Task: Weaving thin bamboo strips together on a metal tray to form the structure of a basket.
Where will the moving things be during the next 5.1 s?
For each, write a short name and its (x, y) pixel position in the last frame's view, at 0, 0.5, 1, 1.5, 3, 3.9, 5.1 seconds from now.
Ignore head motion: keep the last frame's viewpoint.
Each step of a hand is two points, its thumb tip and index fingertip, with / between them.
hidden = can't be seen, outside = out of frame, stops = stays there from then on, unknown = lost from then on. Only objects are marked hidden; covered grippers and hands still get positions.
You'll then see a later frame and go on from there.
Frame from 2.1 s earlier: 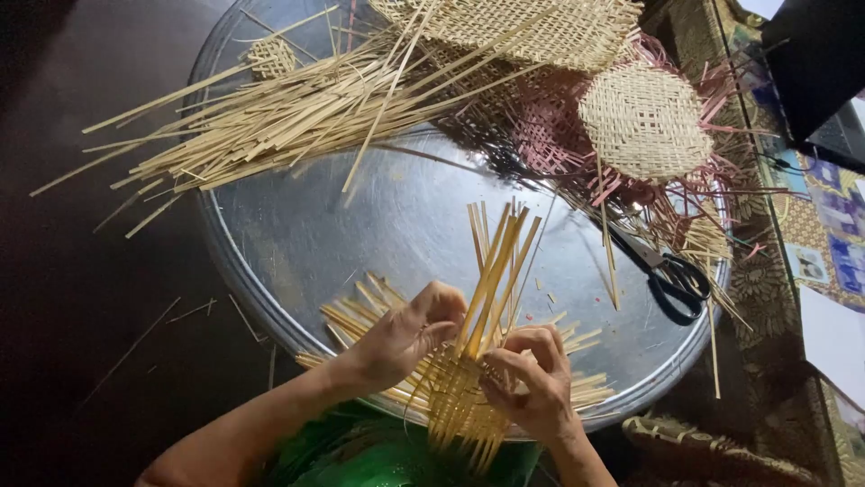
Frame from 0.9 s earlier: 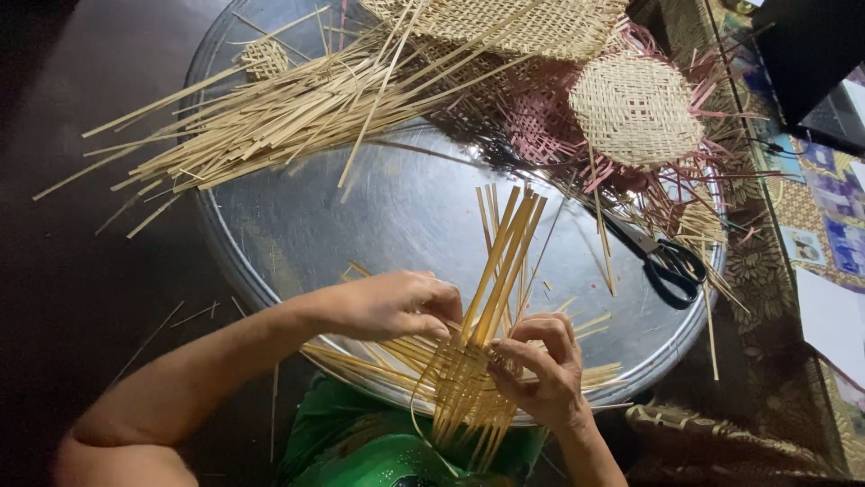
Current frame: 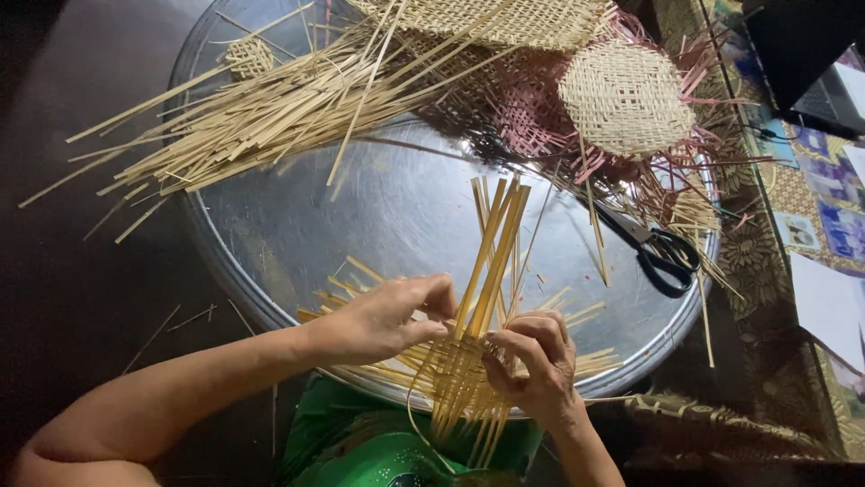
partly woven bamboo basket with long loose strips: (459, 368) (458, 370) (458, 366) (457, 370) (522, 332) (548, 284) (501, 271)
left hand: (451, 336)/(445, 324) (441, 341)/(433, 329) (437, 333)/(437, 321) (438, 341)/(425, 333) (479, 319)/(482, 276) (523, 331)/(539, 243) (509, 225)/(500, 218)
right hand: (483, 351)/(491, 333) (477, 351)/(485, 333) (479, 349)/(485, 336) (465, 357)/(482, 337) (560, 304)/(595, 310) (718, 304)/(691, 309) (555, 270)/(581, 260)

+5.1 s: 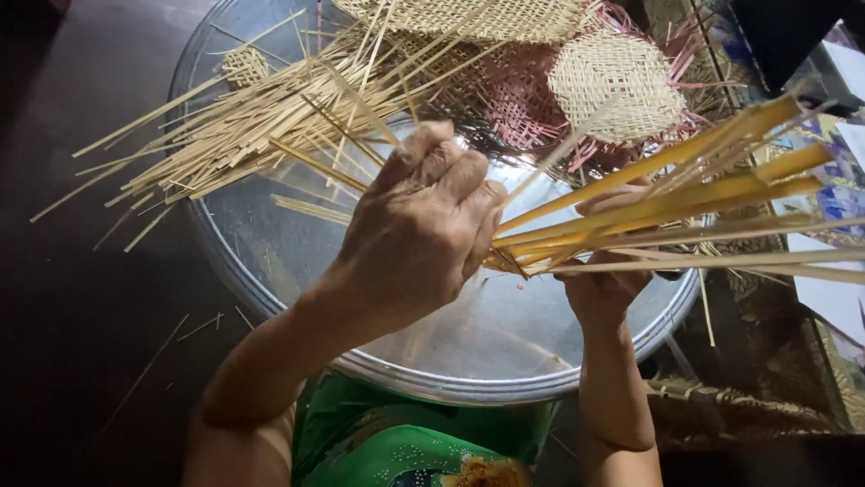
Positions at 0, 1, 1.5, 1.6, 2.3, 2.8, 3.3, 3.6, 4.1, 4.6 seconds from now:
partly woven bamboo basket with long loose strips: (500, 252) (515, 219) (514, 224) (514, 225) (503, 222) (503, 219) (510, 227) (520, 233) (600, 227) (495, 327)
left hand: (504, 202)/(495, 197) (521, 191)/(512, 186) (519, 197)/(518, 180) (520, 198)/(518, 185) (501, 172)/(524, 183) (502, 161)/(507, 147) (524, 189)/(520, 186) (538, 223)/(533, 213) (605, 218)/(612, 212) (458, 312)/(457, 323)
right hand: (553, 250)/(578, 239) (570, 221)/(622, 212) (563, 218)/(571, 200) (564, 220)/(569, 187) (560, 200)/(585, 166) (563, 200)/(587, 155) (567, 206)/(585, 177) (558, 213)/(576, 224) (578, 237)/(600, 254) (498, 346)/(518, 357)

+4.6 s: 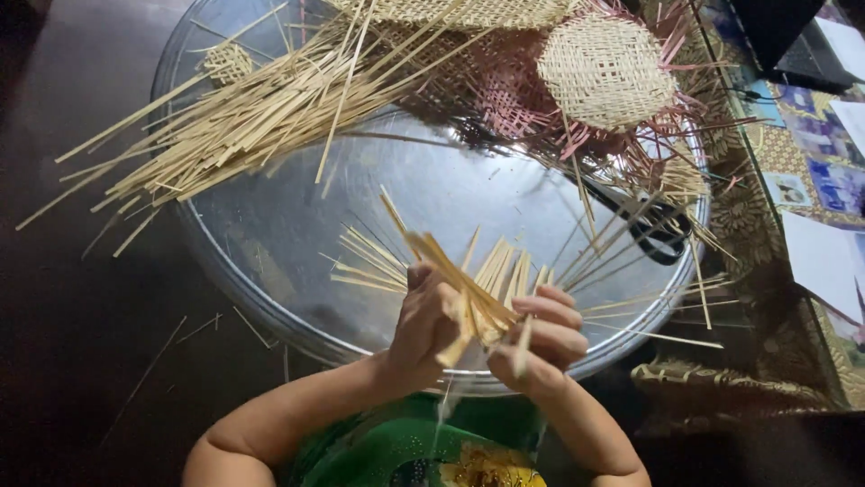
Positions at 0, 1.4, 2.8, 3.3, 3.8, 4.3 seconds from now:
partly woven bamboo basket with long loose strips: (489, 325) (523, 256) (512, 226) (502, 213) (501, 199) (512, 194)
left hand: (452, 311)/(451, 322) (483, 260)/(486, 241) (474, 215)/(474, 192) (468, 184)/(460, 197) (493, 158)/(484, 168) (482, 155)/(476, 164)
right hand: (493, 345)/(513, 354) (583, 262)/(594, 255) (541, 259)/(581, 184) (489, 240)/(548, 175) (500, 226)/(526, 176) (505, 220)/(547, 162)

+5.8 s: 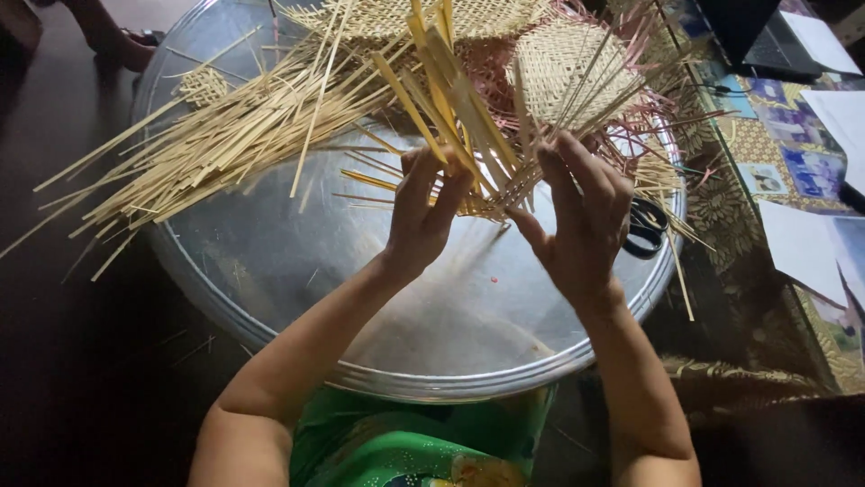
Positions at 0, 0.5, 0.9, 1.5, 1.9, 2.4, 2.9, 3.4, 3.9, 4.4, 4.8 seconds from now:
partly woven bamboo basket with long loose strips: (491, 200) (489, 200) (493, 195) (498, 192) (502, 192) (505, 187) (505, 185) (502, 179) (503, 181) (498, 194) (501, 217)
left hand: (465, 176)/(466, 173) (466, 168)/(460, 172) (476, 173)/(466, 175) (479, 174)/(488, 158) (495, 174)/(492, 164) (484, 168)/(493, 152) (493, 176)/(488, 166) (499, 173)/(499, 161) (470, 174)/(469, 158) (464, 165)/(464, 128) (412, 170)/(453, 151)
right hand: (500, 210)/(541, 151) (501, 192)/(530, 144) (531, 214)/(542, 197) (519, 165)/(513, 145) (522, 143)/(519, 112) (523, 162)/(525, 154) (513, 161)/(506, 145) (520, 156)/(510, 149) (516, 145)/(507, 135) (506, 161)/(498, 150) (499, 198)/(497, 183)

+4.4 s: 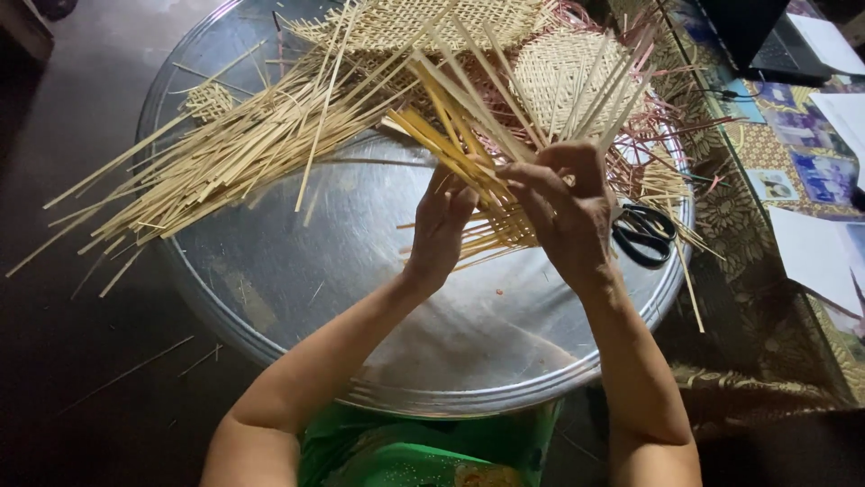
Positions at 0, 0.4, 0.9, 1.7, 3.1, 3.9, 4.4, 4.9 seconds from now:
partly woven bamboo basket with long loose strips: (506, 211) (508, 232) (525, 248) (514, 262) (496, 258) (494, 253) (485, 210) (524, 232)
left hand: (471, 181)/(471, 144) (418, 186)/(459, 164) (446, 241)/(459, 231) (445, 240)/(442, 235) (472, 247)/(467, 247) (475, 230)/(469, 229) (469, 210)/(453, 193) (517, 246)/(511, 235)
right hand: (513, 178)/(505, 168) (506, 213)/(504, 200) (503, 244)/(525, 194) (484, 271)/(511, 219) (470, 244)/(503, 204) (461, 259)/(517, 195) (452, 205)/(565, 142) (464, 225)/(539, 175)

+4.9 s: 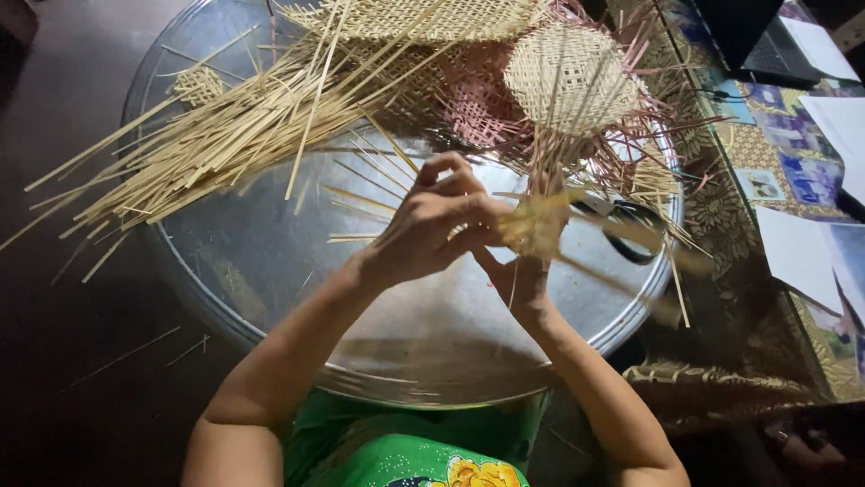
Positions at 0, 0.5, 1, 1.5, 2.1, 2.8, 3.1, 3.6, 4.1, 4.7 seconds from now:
partly woven bamboo basket with long loose strips: (514, 223) (526, 231) (498, 213) (511, 202) (502, 165) (481, 177) (470, 177) (464, 180) (459, 178) (481, 168)
left hand: (507, 235)/(500, 225) (518, 240)/(514, 228) (490, 214)/(483, 205) (502, 180)/(489, 183) (494, 87)/(479, 108) (457, 119)/(449, 131) (446, 126)/(440, 134) (441, 131)/(435, 138) (427, 143)/(422, 144) (445, 142)/(440, 147)
right hand: (454, 216)/(530, 167) (509, 240)/(574, 193) (526, 232)/(548, 187) (539, 227)/(583, 185) (464, 204)/(538, 149) (461, 209)/(503, 148) (463, 206)/(487, 160) (464, 213)/(482, 179) (460, 207)/(469, 135) (501, 176)/(510, 131)

